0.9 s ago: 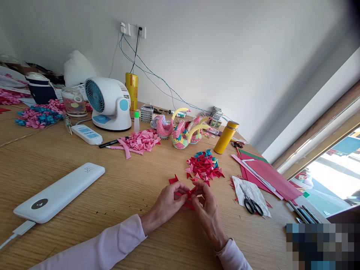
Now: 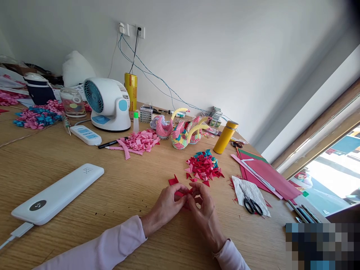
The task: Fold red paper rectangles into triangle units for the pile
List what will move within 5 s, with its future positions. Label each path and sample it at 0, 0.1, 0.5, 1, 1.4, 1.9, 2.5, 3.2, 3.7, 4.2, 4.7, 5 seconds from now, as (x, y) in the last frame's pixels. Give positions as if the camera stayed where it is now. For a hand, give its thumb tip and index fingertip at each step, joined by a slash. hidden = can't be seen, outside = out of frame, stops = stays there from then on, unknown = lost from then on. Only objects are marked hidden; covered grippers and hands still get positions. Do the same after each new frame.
left hand: (190, 196)/(192, 193) (190, 196)/(191, 194) (191, 195)/(192, 195) (189, 197)/(192, 194) (190, 194)/(191, 192) (187, 192)/(190, 191) (187, 195)/(191, 192) (190, 188)/(189, 190) (189, 187)/(190, 190) (188, 191)/(187, 192) (194, 193)/(191, 191) (192, 195)/(189, 193)
right hand: (190, 196)/(190, 186) (191, 196)/(190, 185) (193, 200)/(190, 184) (193, 200)/(191, 187) (193, 198)/(192, 181) (193, 193)/(190, 189) (194, 192)/(190, 190) (194, 190)/(190, 186) (194, 191)/(190, 189) (192, 194)/(188, 194) (196, 189)/(193, 187) (192, 194)/(191, 189)

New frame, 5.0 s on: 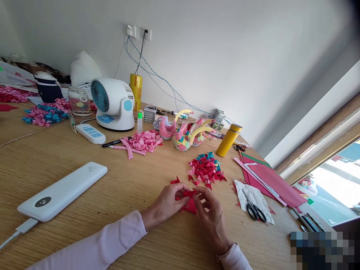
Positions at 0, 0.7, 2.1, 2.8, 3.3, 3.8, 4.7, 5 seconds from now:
left hand: (194, 198)/(192, 196) (193, 194)/(191, 194) (190, 197)/(197, 199) (191, 194)/(195, 201) (190, 196)/(196, 200) (193, 198)/(198, 200) (191, 197)/(189, 196) (194, 199)/(190, 200)
right hand: (195, 196)/(194, 192) (196, 194)/(194, 192) (192, 196)/(188, 196) (191, 197)/(186, 199) (191, 196)/(187, 196) stops

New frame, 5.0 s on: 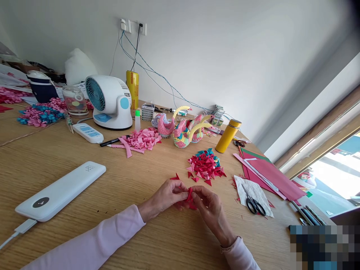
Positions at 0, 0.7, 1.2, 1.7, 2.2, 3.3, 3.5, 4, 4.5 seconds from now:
red folded paper piece: (190, 195) (189, 196) (191, 192) (191, 196) (193, 197) (189, 193) (191, 192) (192, 197) (195, 220)
left hand: (193, 195)/(189, 196) (189, 192)/(188, 197) (191, 188)/(192, 195) (195, 196)/(192, 196) (196, 197)/(194, 201) (193, 191)/(190, 192) (193, 194)/(189, 191) (190, 203)/(190, 199) (186, 214)/(196, 217)
right hand: (192, 194)/(188, 193) (192, 193)/(186, 196) (194, 191)/(189, 187) (194, 192)/(188, 194) (195, 191)/(192, 196) (193, 192)/(192, 196) (195, 190)/(193, 196) (193, 203)/(191, 205) (201, 231)/(192, 229)

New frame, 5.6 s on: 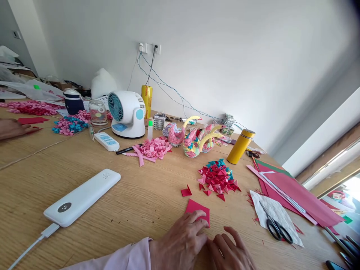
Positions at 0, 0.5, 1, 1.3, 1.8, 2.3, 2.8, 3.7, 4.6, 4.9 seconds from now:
red folded paper piece: hidden (211, 234) (211, 232) (213, 233) (209, 239) (208, 252) hidden hidden hidden hidden
red folded paper piece: (186, 192) (186, 192) (186, 192) (186, 192) (186, 192) (186, 192) (186, 192) (203, 196) (208, 203) (203, 198)
left hand: (203, 246)/(208, 242) (212, 237)/(208, 235) (210, 235)/(208, 237) (210, 236)/(210, 234) (210, 233)/(209, 236) (207, 228)/(205, 233) (181, 200)/(189, 190) (198, 191)/(199, 190) (209, 204)/(205, 212) (205, 199)/(201, 202)
right hand: (216, 242)/(210, 250) (219, 231)/(212, 234) (214, 232)/(215, 240) (215, 235)/(219, 244) (214, 241)/(215, 250) (213, 247)/(221, 263) (214, 221)/(209, 218) (208, 201)/(207, 196) (211, 205)/(207, 199) (207, 208)/(209, 193)

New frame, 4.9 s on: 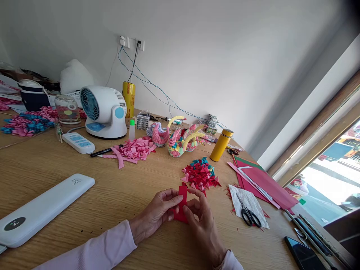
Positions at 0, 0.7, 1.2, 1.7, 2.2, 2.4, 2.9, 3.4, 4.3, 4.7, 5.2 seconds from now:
red folded paper piece: (182, 197) (180, 194) (181, 197) (183, 198) (184, 194) (185, 195) (188, 196) (185, 207) (185, 208) stops
left hand: (185, 197)/(182, 200) (182, 195)/(180, 195) (186, 200)/(182, 201) (186, 207)/(184, 199) (185, 200)/(186, 203) (185, 200)/(187, 202) (185, 201)/(187, 204) (186, 204)/(187, 208) (186, 204)/(186, 209) stops
right hand: (187, 206)/(190, 191) (191, 209)/(182, 205) (190, 204)/(188, 209) (189, 202)/(190, 206) (188, 202)/(190, 207) (187, 203)/(190, 208) (189, 203)/(190, 202) (191, 206)/(189, 205) (189, 205)/(185, 207) (189, 204)/(187, 210) (191, 204)/(189, 211)

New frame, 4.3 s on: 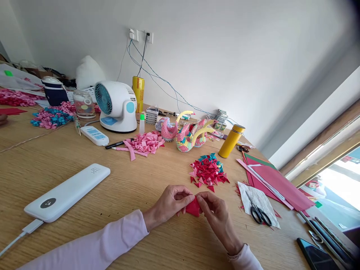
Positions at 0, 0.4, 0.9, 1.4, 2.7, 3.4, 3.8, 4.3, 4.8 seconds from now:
red folded paper piece: (195, 200) (195, 201) (196, 202) (197, 202) (197, 194) (199, 194) (198, 193) (199, 196) (198, 196)
left hand: (196, 196)/(195, 201) (197, 199)/(195, 199) (197, 199)/(196, 201) (197, 200)/(196, 201) (196, 192)/(193, 191) (196, 196)/(196, 199) stops

